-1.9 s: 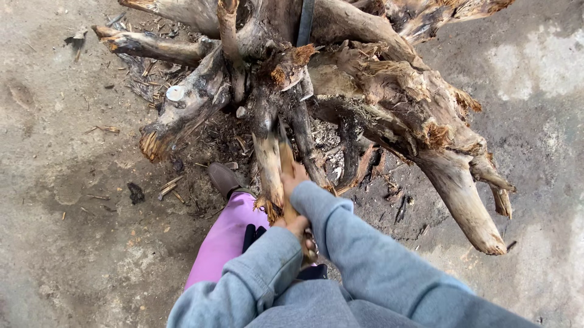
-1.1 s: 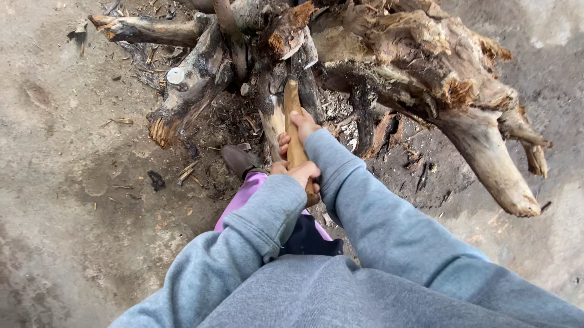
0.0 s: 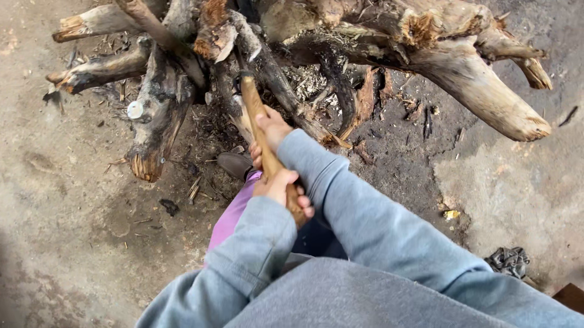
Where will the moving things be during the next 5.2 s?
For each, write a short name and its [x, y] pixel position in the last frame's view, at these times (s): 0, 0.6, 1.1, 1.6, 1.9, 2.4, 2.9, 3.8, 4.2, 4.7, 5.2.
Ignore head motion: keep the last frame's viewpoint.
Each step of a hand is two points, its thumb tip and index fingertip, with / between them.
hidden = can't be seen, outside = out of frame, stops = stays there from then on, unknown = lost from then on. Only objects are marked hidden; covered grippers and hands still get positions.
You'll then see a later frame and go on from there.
metal blade tool with a wooden handle: [258, 126] [250, 129] [259, 103] [257, 110] [257, 119] [252, 132] [261, 134] [256, 142] [259, 142] [255, 126] [250, 119]
left hand: [291, 176]/[289, 178] [262, 174]/[265, 187] [274, 128]/[275, 140] [271, 140]/[258, 151] [263, 161]/[260, 171] [265, 179]/[263, 192] [282, 174]/[277, 187] [274, 197]/[273, 207] [282, 190]/[279, 201] [269, 163]/[274, 177] [257, 147]/[265, 163]
right hand: [259, 118]/[257, 112] [247, 125]/[253, 115] [257, 91]/[251, 94] [260, 100]/[258, 97] [259, 113]/[262, 107] [254, 129]/[258, 120] [264, 130]/[262, 125] [256, 135]/[253, 126] [260, 131]/[254, 124] [255, 114]/[250, 110] [245, 98]/[239, 100]

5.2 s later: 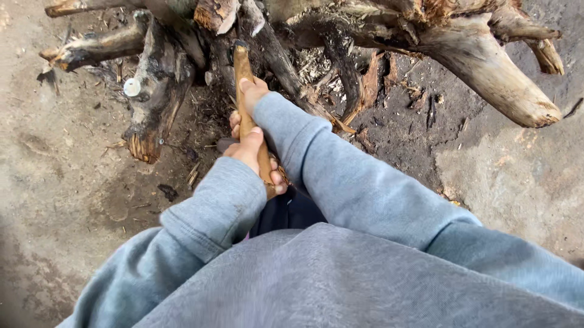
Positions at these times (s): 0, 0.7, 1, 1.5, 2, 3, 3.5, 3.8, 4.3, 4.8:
metal blade tool with a wooden handle: [246, 100] [252, 71] [262, 96] [305, 67] [310, 117] [291, 106] [279, 86] [284, 111] [290, 114] [293, 100]
left hand: [254, 129]/[262, 147] [254, 80]/[272, 97] [297, 135]/[275, 137] [301, 147]/[299, 160] [289, 140]/[287, 153] [287, 143]/[289, 156] [289, 134]/[291, 149] [292, 142]/[296, 155] [297, 141]/[293, 156] [306, 141]/[304, 154]
right hand: [241, 78]/[235, 81] [255, 64]/[243, 79] [265, 83]/[256, 106] [309, 54]/[293, 70] [314, 106]/[306, 103] [292, 97]/[280, 112] [279, 70]/[266, 84] [289, 97]/[274, 114] [292, 101]/[281, 119] [297, 92]/[284, 113]

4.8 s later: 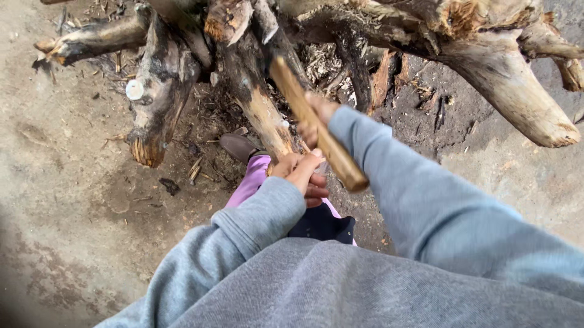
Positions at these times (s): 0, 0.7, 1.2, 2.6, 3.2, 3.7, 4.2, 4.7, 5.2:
metal blade tool with a wooden handle: [302, 103] [288, 111] [295, 108] [289, 106] [291, 115] [320, 127] [300, 145] [273, 138] [263, 137]
left hand: [317, 154]/[313, 165] [287, 154]/[290, 166] [293, 157]/[297, 169] [283, 162]/[289, 171] [282, 157]/[288, 167] [303, 166]/[304, 173] [304, 179]/[304, 190] [287, 167]/[291, 183] [284, 189]/[273, 187]
right hand: [307, 95]/[293, 116] [294, 98]/[280, 117] [300, 101]/[288, 125] [294, 99]/[291, 89] [299, 104]/[288, 112] [310, 106]/[297, 119] [295, 136]/[296, 124] [266, 124]/[273, 123] [265, 116]/[249, 133]

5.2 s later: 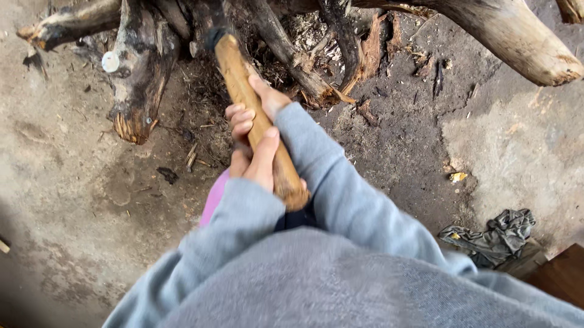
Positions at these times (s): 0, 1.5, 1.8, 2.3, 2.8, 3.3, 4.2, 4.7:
metal blade tool with a wooden handle: [246, 96] [217, 100] [225, 77] [234, 57] [244, 51] [233, 35] [246, 30] [258, 23]
left hand: [271, 145]/[261, 149] [225, 152]/[239, 168] [245, 109]/[261, 128] [269, 72]/[277, 90] [303, 68]/[292, 82] [294, 114]/[227, 33] [286, 18]/[265, 26] [310, 27]/[290, 48]
right hand: [249, 76]/[233, 95] [234, 62]/[211, 81] [234, 52]/[208, 70] [254, 32]/[225, 45] [245, 15]/[223, 39] [262, 9]/[237, 28] [245, 2]/[216, 19] outside/[248, 11]

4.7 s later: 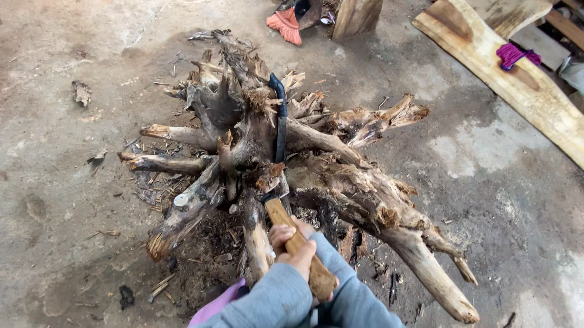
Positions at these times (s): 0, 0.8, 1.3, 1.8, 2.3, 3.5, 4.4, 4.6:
metal blade tool with a wooden handle: [288, 232] [281, 231] [270, 233] [266, 230] [277, 246] [261, 245] [279, 250] [280, 255]
left hand: [320, 251]/[301, 251] [307, 250]/[307, 260] [293, 256]/[293, 263] [286, 252]/[281, 258] [305, 274]/[302, 282] [302, 292]/[292, 269] [307, 260]/[301, 272] [311, 270]/[304, 281]
right hand: [298, 219]/[284, 224] [287, 216]/[272, 220] [269, 217]/[264, 224] [270, 210]/[260, 217] [276, 218]/[269, 231] [269, 224]/[259, 239] [283, 234]/[280, 236] [280, 235]/[272, 233]

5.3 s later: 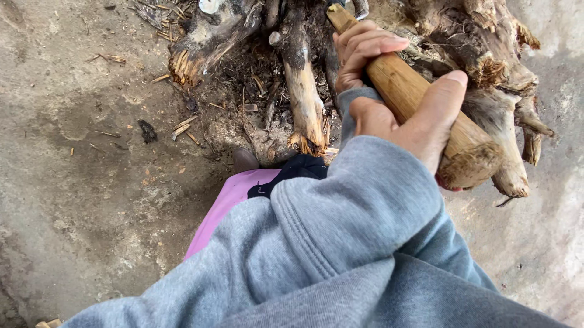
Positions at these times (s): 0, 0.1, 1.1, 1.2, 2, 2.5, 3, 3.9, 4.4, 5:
metal blade tool with a wooden handle: [381, 66] [385, 67] [355, 34] [357, 36] [343, 62] [341, 62] [333, 70] [336, 102] [336, 138] [341, 141]
left hand: [429, 76]/[394, 104] [433, 87]/[393, 111] [413, 45]/[373, 87] [410, 14]/[370, 40] [372, 76]/[359, 85] [351, 63]/[363, 83] [347, 81]/[351, 102] [352, 129]/[352, 145] [360, 159]/[360, 171] [362, 179]/[360, 188]
right hand: [437, 67]/[380, 30] [444, 67]/[384, 33] [367, 28]/[335, 32] [350, 32]/[323, 39] [336, 48]/[322, 59] [327, 46]/[311, 64] [331, 54]/[317, 78] [341, 80]/[327, 97] [341, 103]/[331, 118] [339, 123]/[332, 124]

